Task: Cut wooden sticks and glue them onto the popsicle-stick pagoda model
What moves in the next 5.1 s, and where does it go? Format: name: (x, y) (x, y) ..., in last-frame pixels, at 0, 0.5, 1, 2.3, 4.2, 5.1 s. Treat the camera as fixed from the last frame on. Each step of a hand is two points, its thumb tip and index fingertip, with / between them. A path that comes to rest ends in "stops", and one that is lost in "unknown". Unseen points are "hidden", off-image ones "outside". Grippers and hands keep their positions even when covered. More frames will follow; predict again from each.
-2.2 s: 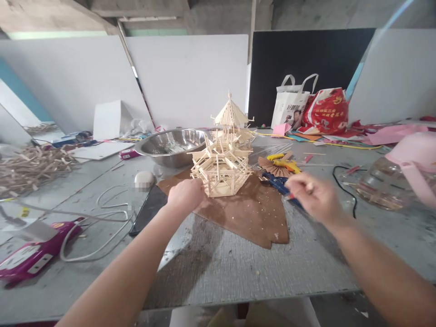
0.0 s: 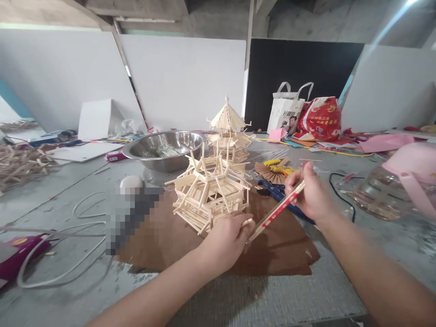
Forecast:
wooden chopstick: (277, 210) (267, 198) (263, 199) (333, 175) (280, 217) (284, 206)
wooden chopstick: (278, 212) (269, 200) (265, 201) (333, 177) (283, 218) (287, 207)
red and clear chopstick wrapper: (275, 213) (263, 204) (259, 206) (257, 209) (234, 213) (239, 217)
short wooden stick piece: (247, 222) (238, 221) (237, 224) (239, 223) hidden hidden
brown mat: (217, 237) (217, 237) (217, 237) (217, 237) (223, 238) (226, 243)
hexagonal stick pagoda section with open roof frame: (211, 193) (211, 193) (211, 193) (211, 193) (205, 179) (203, 180)
left hand: (253, 222)/(257, 226) (249, 225)/(239, 240) (246, 226)/(239, 239) (238, 226)/(235, 234) (213, 222)/(215, 224) (211, 233)/(218, 231)
right hand: (312, 163)/(293, 185) (286, 178)/(275, 185) (273, 185)/(267, 193) (397, 156)/(370, 164) (250, 273)/(250, 252) unknown

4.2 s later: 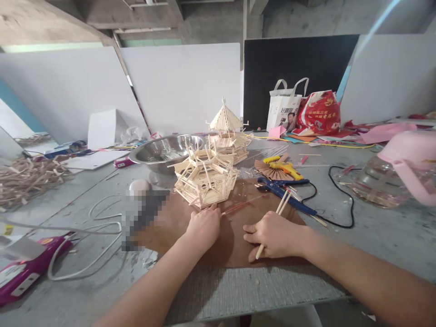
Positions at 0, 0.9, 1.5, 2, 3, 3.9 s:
wooden chopstick: (279, 210) (281, 199) (282, 191) (277, 194) (241, 173) (267, 174)
wooden chopstick: (281, 211) (283, 199) (284, 191) (278, 196) (242, 174) (268, 176)
red and clear chopstick wrapper: (235, 209) (240, 213) (247, 219) (303, 198) stops
short wooden stick piece: hidden hidden (230, 202) (224, 197) (225, 201) (243, 196)
left hand: (216, 218)/(218, 220) (214, 228)/(220, 226) (237, 202)/(238, 212) (232, 197)/(235, 195) (229, 200)/(233, 201) (250, 196)/(250, 204)

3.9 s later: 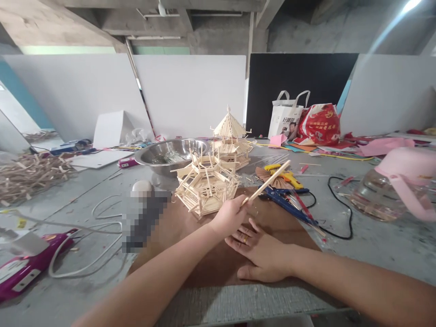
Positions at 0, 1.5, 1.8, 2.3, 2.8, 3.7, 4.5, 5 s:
wooden chopstick: (268, 182) (260, 188) (260, 190) (256, 193) (254, 197) (249, 197) (245, 192) (248, 191)
wooden chopstick: (269, 183) (260, 191) (257, 195) (255, 197) (255, 202) (253, 199) (253, 198) (251, 195)
short wooden stick piece: (245, 202) (233, 209) hidden hidden hidden (240, 227) (243, 217) (244, 216)
left hand: (251, 202)/(251, 210) (242, 217)/(240, 226) (230, 217)/(228, 220) (228, 215)/(227, 219) (230, 213)/(228, 219) (251, 215)/(248, 216) (249, 218)/(246, 217) (248, 219)/(248, 220)
right hand: (240, 281)/(226, 241) (254, 195)/(254, 199) (253, 197)/(252, 198) (251, 199)/(251, 203) (250, 201)/(251, 205) (249, 203)/(246, 202) (252, 204)/(250, 188) (252, 204)/(247, 193)

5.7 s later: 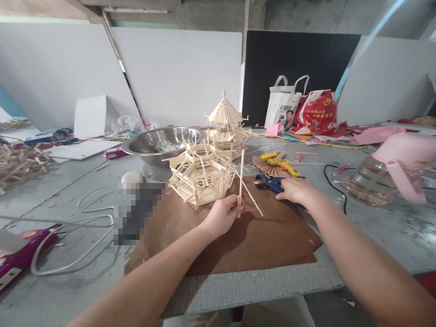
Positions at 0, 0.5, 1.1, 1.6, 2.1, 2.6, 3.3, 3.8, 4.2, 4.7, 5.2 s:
blue cutting pliers: (272, 184) (278, 166) (299, 141) (273, 158) (267, 164) (264, 167) (265, 169) (264, 171) (264, 171) (271, 170) (268, 170)
wooden chopstick: (241, 182) (240, 182) (235, 176) (233, 176) (242, 179) (249, 185) (252, 183) (251, 183) (251, 183) (247, 184) (235, 173)
right hand: (278, 195)/(282, 190) (279, 175)/(284, 177) (292, 160)/(295, 161) (275, 177)/(267, 171) (272, 181)/(263, 177) (269, 169)/(265, 183) (275, 168)/(275, 177) (314, 153)/(319, 151) (275, 168)/(276, 177) (275, 184)/(258, 181) (266, 180)/(265, 172)

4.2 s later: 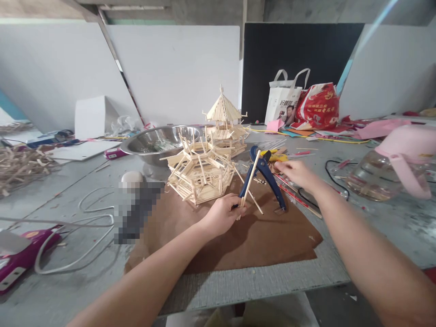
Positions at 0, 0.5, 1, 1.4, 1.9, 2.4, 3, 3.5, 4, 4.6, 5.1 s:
blue cutting pliers: (262, 168) (269, 167) (266, 167) (252, 183) (244, 190) stops
wooden chopstick: (250, 181) (246, 182) (233, 171) (235, 168) (245, 170) (247, 170) (249, 170) (249, 169) (247, 169) (248, 169) (253, 170)
short wooden stick piece: (241, 206) (238, 208) (232, 199) hidden hidden hidden hidden hidden hidden hidden hidden
left hand: (245, 209)/(250, 211) (244, 209)/(244, 215) (237, 199)/(237, 205) (228, 195)/(229, 201) (226, 196)/(229, 193) (228, 197)/(229, 194) (229, 198)/(229, 198) stops
right hand: (274, 165)/(275, 174) (273, 181)/(256, 179) (265, 178)/(264, 169) (256, 190)/(254, 179) (251, 199)/(250, 185) (251, 200)/(250, 187) (255, 199)/(252, 190) (252, 199)/(253, 191) (254, 199)/(253, 192) (253, 199)/(252, 190) (252, 199)/(249, 187)

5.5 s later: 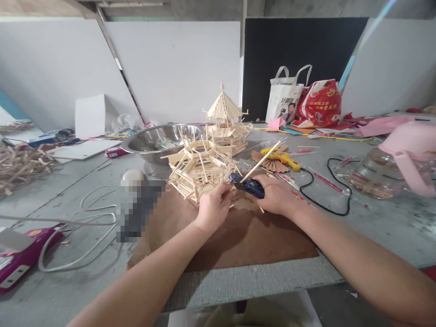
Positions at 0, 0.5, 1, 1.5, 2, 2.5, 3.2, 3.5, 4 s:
blue cutting pliers: (249, 186) (252, 185) (252, 188) (249, 190) (265, 171) (266, 174) (279, 177) stops
wooden chopstick: (258, 164) (263, 169) (270, 175) (272, 200) (257, 170) (255, 175) (246, 192) stops
left hand: (231, 193)/(231, 193) (237, 194)/(235, 199) (236, 196)/(236, 194) (230, 193)/(231, 194) (239, 194)/(236, 206) (235, 195)/(236, 202) (237, 198)/(236, 201) (238, 198)/(233, 203) (238, 197)/(231, 204)
right hand: (253, 196)/(252, 184) (252, 195)/(249, 179) (255, 195)/(247, 180) (254, 198)/(244, 184) (264, 179)/(266, 163) (265, 175)/(269, 175) (250, 194)/(249, 193) (249, 195)/(249, 196) (248, 194)/(252, 200)

